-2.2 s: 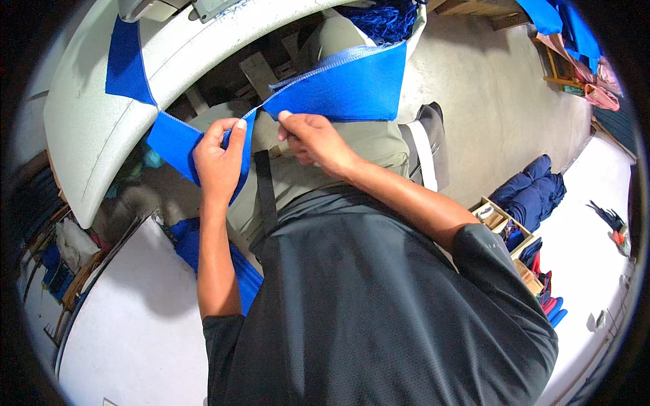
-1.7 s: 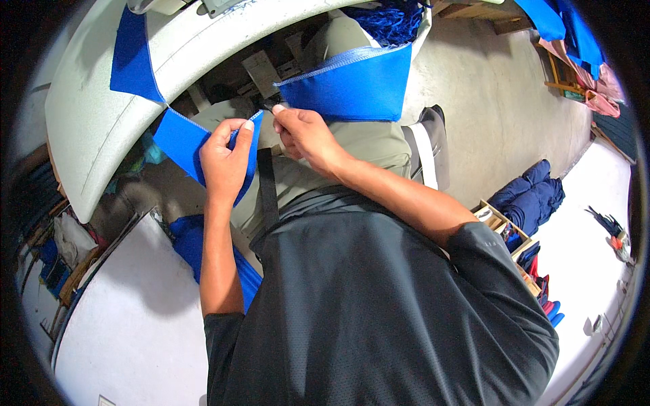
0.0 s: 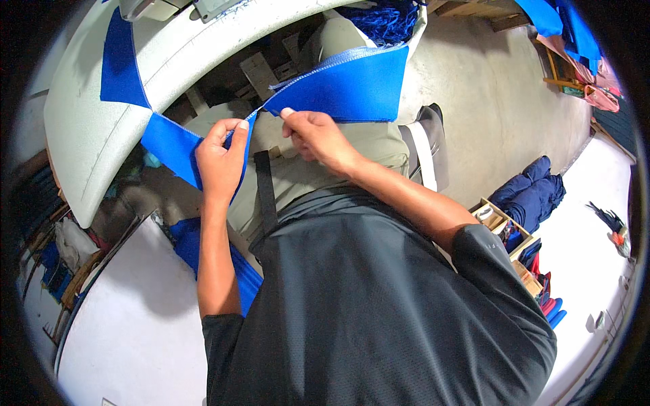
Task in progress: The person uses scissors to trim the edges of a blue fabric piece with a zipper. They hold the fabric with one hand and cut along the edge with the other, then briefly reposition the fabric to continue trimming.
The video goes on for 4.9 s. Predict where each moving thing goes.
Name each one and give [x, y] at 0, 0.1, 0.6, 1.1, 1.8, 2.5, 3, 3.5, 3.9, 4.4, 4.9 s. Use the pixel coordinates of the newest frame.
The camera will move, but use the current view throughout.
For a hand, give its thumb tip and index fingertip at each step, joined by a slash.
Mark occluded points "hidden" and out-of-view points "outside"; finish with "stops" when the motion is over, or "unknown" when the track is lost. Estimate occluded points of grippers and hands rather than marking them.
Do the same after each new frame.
small teal-handled thread snips: [278, 115] [271, 117] [279, 125] [426, 57] [432, 64] [269, 113] [285, 118] [442, 51] [419, 59] [286, 118] [260, 112]
blue fabric piece: [183, 152] [183, 152] [194, 154] [342, 104] [347, 89] [347, 89] [347, 89] hidden hidden hidden hidden
blue fabric piece: [120, 66] [120, 66] [120, 66] [178, 144] [182, 140] [186, 148] [198, 146] [350, 93] [342, 88] stops
blue fabric piece: hidden hidden hidden [125, 58] [125, 58] [125, 58] [125, 58] [176, 155] [179, 146] [181, 148] [188, 152]
left hand: [244, 126]/[244, 126] [246, 127]/[246, 128] [252, 124]/[256, 126] [238, 142]/[240, 143] [243, 111]/[241, 111] [247, 121]/[246, 121] [260, 117]/[264, 120] [235, 135]/[236, 136] [240, 114]/[239, 114] [244, 121]/[245, 122] [251, 126]/[252, 127]
right hand: [288, 109]/[290, 136] [276, 112]/[279, 137] [267, 131]/[274, 143] [406, 67]/[405, 73] [417, 55]/[415, 65] [272, 107]/[276, 132] [269, 126]/[278, 137] [424, 57]/[425, 64] [405, 54]/[407, 61] [291, 109]/[292, 134] [266, 115]/[271, 137]

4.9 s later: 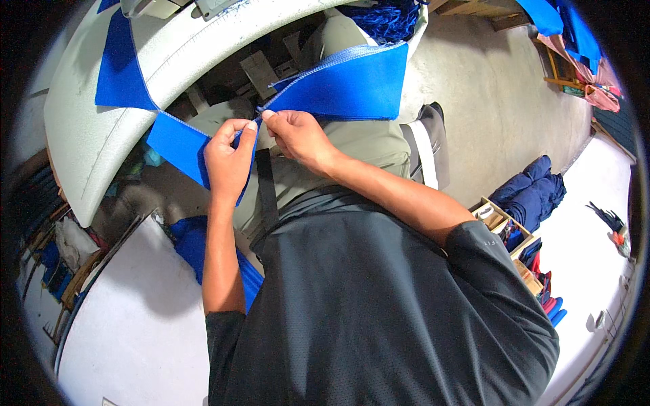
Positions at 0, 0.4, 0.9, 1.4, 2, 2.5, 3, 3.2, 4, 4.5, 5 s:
small teal-handled thread snips: [261, 111] [288, 125] [437, 49] [439, 60] [270, 110] [282, 120] [433, 56] [435, 51] [275, 113] [267, 108] [282, 118]
blue fabric piece: [189, 150] [199, 148] [351, 90] [347, 86] [347, 86] [347, 86] hidden hidden hidden hidden hidden
blue fabric piece: [120, 67] [120, 67] [177, 162] [180, 153] [183, 156] [192, 156] [346, 106] [347, 89] stops
blue fabric piece: hidden hidden [120, 71] [120, 71] [120, 71] [120, 71] [174, 156] [179, 161] [184, 159] [185, 158] [190, 158]
left hand: [252, 125]/[253, 126] [269, 118]/[272, 121] [234, 131]/[234, 133] [242, 112]/[241, 113] [246, 119]/[246, 121] [257, 119]/[259, 121] [239, 139]/[239, 141] [234, 115]/[234, 118] [242, 117]/[242, 119] [243, 119]/[243, 121] [252, 119]/[254, 121]
right hand: [267, 113]/[272, 135] [270, 136]/[277, 142] [418, 53]/[420, 60] [423, 50]/[421, 56] [275, 104]/[277, 130] [267, 124]/[274, 136] [411, 62]/[412, 68] [417, 54]/[418, 62] [281, 109]/[285, 133] [269, 105]/[274, 128] [266, 125]/[272, 138]

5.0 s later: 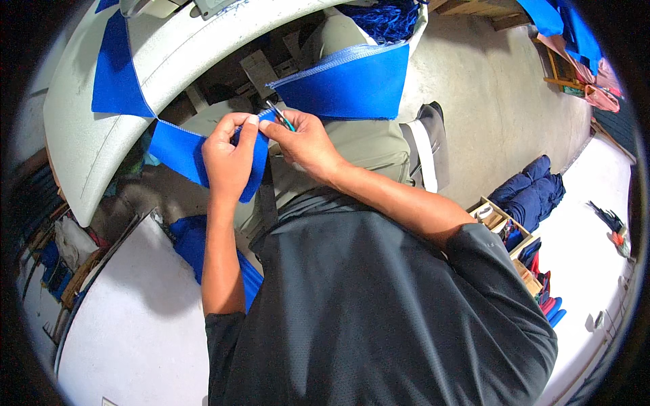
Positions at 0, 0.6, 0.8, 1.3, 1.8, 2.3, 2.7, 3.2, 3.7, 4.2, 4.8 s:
small teal-handled thread snips: [281, 117] [434, 48] [423, 56] [351, 74] [265, 111] [279, 122] [351, 84] [420, 58] [352, 101] [270, 113] [283, 119]
blue fabric piece: [189, 156] [352, 86] [346, 85] [348, 85] [348, 85] [348, 85] hidden hidden hidden hidden hidden
blue fabric piece: [116, 71] [178, 145] [181, 143] [182, 144] [186, 147] [193, 146] [331, 115] [344, 90] [344, 84] stops
blue fabric piece: hidden [120, 60] [120, 60] [120, 60] [120, 60] [120, 60] [166, 119] [180, 143] [181, 144] [185, 146] [195, 144]
left hand: [252, 117]/[254, 119] [239, 115]/[239, 117] [242, 107]/[240, 109] [247, 113]/[246, 114] [249, 116]/[249, 117] [256, 115]/[261, 118] [244, 138]/[245, 142] [239, 110]/[237, 113] [243, 114]/[243, 116] [246, 119]/[246, 120] [258, 116]/[261, 120]
right hand: [265, 123]/[272, 137] [419, 51]/[417, 58] [407, 54]/[408, 64] [398, 64]/[386, 74] [269, 106]/[273, 130] [263, 134]/[270, 141] [392, 70]/[391, 75] [403, 58]/[406, 62] [354, 80]/[339, 105] [271, 103]/[272, 130] [266, 126]/[276, 139]

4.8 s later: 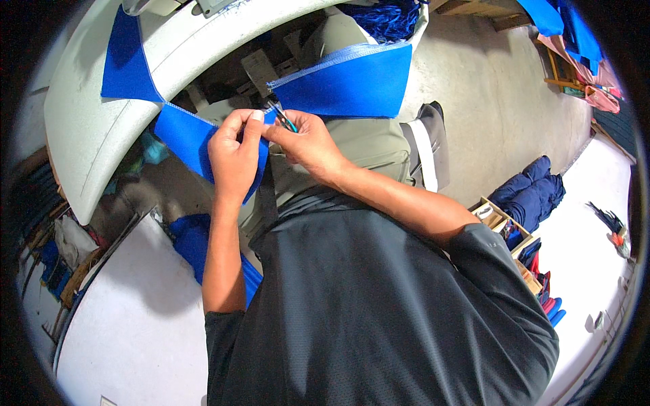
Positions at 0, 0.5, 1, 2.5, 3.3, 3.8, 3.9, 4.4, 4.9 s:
small teal-handled thread snips: [283, 119] [443, 49] [422, 61] [278, 124] [426, 60] [315, 96] [282, 109] [263, 105] [282, 116]
blue fabric piece: [195, 143] [355, 88] [345, 85] [352, 84] hidden hidden hidden hidden hidden
blue fabric piece: [125, 61] [177, 154] [181, 147] [191, 147] [345, 88] [351, 82] stops
blue fabric piece: hidden [120, 65] [120, 65] [120, 65] [176, 134] [180, 139] [181, 140] [186, 144] [192, 139]
left hand: [259, 115]/[261, 119] [239, 130]/[240, 130] [242, 108]/[241, 108] [251, 117]/[255, 122] [238, 110]/[237, 111] [243, 114]/[243, 114] [244, 115]/[244, 115] [250, 118]/[251, 118] [256, 114]/[262, 116]
right hand: [266, 126]/[276, 138] [426, 54]/[425, 62] [409, 53]/[410, 58] [263, 129]/[271, 145] [410, 59]/[412, 66] [328, 89]/[317, 116] [290, 103]/[290, 129] [272, 106]/[273, 129] [267, 129]/[274, 135]

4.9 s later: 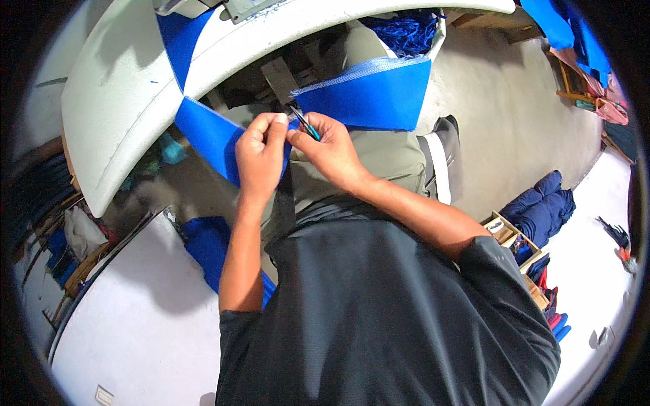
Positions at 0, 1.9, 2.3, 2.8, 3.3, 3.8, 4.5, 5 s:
small teal-handled thread snips: [306, 124] [295, 114] [292, 114] [304, 139] [366, 148] [453, 71] [340, 121] [292, 114]
blue fabric piece: [218, 140] [372, 95] [372, 95] [372, 95] [372, 95] hidden hidden hidden
blue fabric piece: [180, 41] [248, 93] [246, 94] [244, 93] [309, 148] [373, 100] [377, 94] [377, 94]
blue fabric piece: hidden [177, 33] [177, 33] [177, 33] [178, 78] [199, 136] [212, 140] [215, 141]
left hand: [280, 120]/[286, 123] [272, 118]/[270, 118] [275, 120]/[273, 119] [266, 129]/[264, 128] [252, 128]/[266, 139] [264, 118]/[262, 119] [275, 119]/[274, 121] [278, 124]/[277, 125]
right hand: [291, 136]/[297, 141] [299, 110]/[298, 137] [297, 109]/[298, 136] [282, 151]/[284, 148] [340, 147]/[346, 152] [438, 71]/[442, 82] [352, 104]/[339, 131] [297, 111]/[298, 135]

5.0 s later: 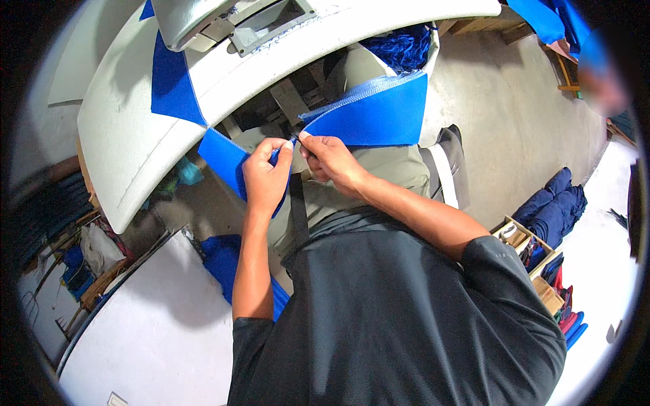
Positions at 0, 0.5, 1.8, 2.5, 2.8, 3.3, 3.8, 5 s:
small teal-handled thread snips: [300, 137] [323, 146] [473, 93] [441, 89] [453, 93] [311, 141] [305, 136] [449, 82]
blue fabric piece: [231, 164] [243, 158] [380, 115] [370, 117] [377, 116] [377, 116] [377, 116] hidden
blue fabric piece: [173, 85] [173, 85] [223, 155] [229, 162] [229, 162] [234, 164] [235, 167] [377, 118]
blue fabric piece: hidden hidden [173, 84] [173, 84] [173, 84] [173, 84] [173, 84] [215, 149]
left hand: [287, 146]/[287, 148] [301, 138]/[305, 144] [271, 146]/[272, 145] [278, 135]/[278, 136] [281, 136]/[280, 137] [284, 141]/[284, 142] [287, 145]/[287, 146] [280, 142]/[277, 145]
right hand: [304, 134]/[306, 156] [307, 155]/[316, 163] [457, 92]/[457, 96] [425, 87]/[425, 93] [436, 87]/[435, 92] [318, 135]/[318, 160] [308, 134]/[312, 156] [435, 84]/[437, 90]

